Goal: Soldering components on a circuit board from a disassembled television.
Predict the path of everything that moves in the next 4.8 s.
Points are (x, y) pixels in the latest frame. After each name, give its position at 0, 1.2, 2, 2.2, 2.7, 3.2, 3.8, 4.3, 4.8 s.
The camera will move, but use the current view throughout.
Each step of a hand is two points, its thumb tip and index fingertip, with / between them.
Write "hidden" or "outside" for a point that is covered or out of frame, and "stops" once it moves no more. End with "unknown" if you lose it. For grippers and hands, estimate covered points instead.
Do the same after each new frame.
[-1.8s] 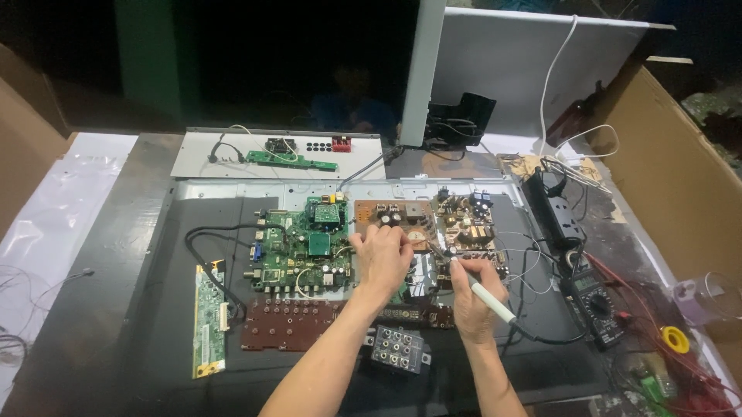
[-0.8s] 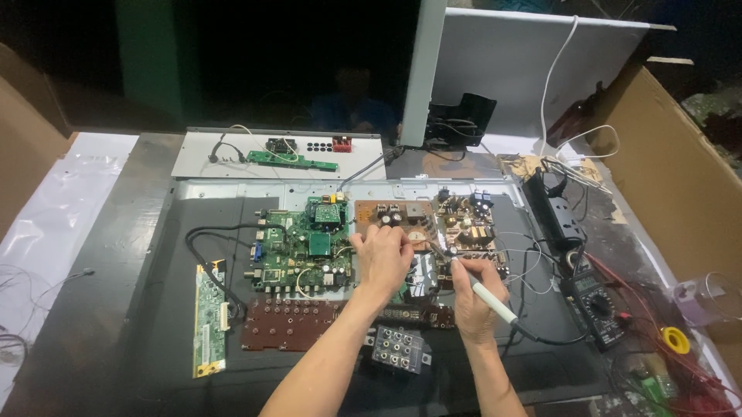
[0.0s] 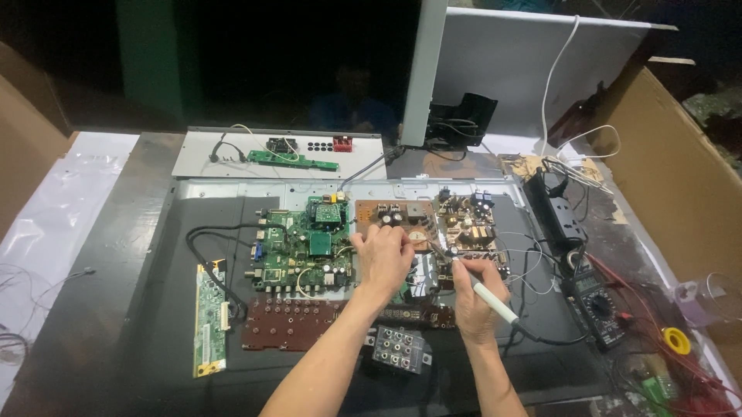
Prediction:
left hand: (407, 245)/(407, 248) (408, 245)/(406, 249) (408, 245)/(407, 249) (407, 245)/(406, 250) (408, 245)/(406, 249) (407, 245)/(406, 248) (408, 245)/(407, 248) (410, 244)/(408, 248) (489, 275)/(492, 301)

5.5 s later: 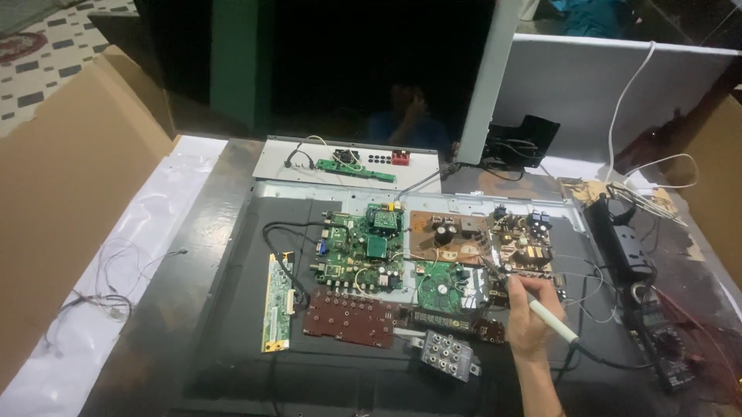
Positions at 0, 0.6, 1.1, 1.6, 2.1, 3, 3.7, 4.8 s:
left hand: (506, 200)/(507, 212) (447, 253)/(450, 259) unknown

